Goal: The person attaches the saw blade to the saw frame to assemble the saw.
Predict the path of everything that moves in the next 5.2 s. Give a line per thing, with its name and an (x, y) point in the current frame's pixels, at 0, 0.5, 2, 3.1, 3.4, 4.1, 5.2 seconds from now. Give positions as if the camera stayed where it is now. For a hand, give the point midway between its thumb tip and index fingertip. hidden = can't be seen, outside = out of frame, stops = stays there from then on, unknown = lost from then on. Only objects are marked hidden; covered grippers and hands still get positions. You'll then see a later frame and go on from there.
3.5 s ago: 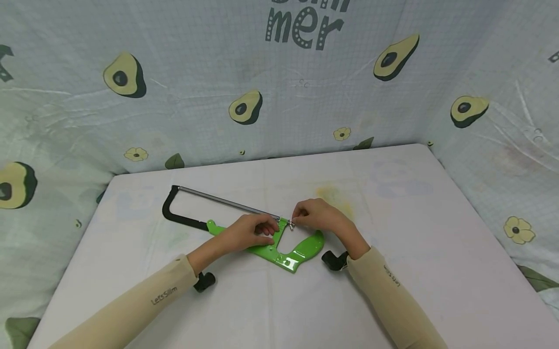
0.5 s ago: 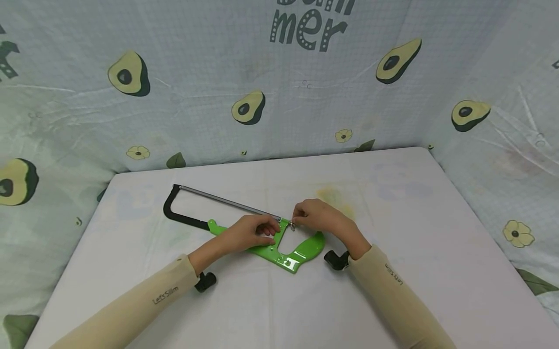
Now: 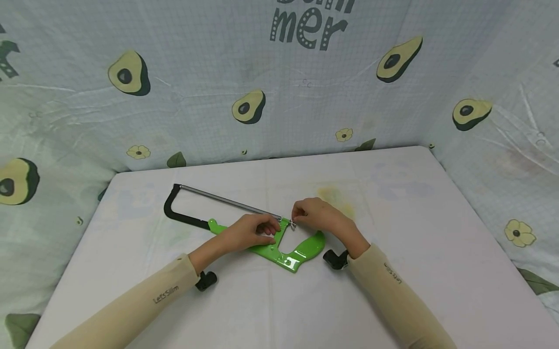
right hand: (291, 220) (292, 222) (294, 231) (292, 221) (292, 221) (293, 222) (296, 226)

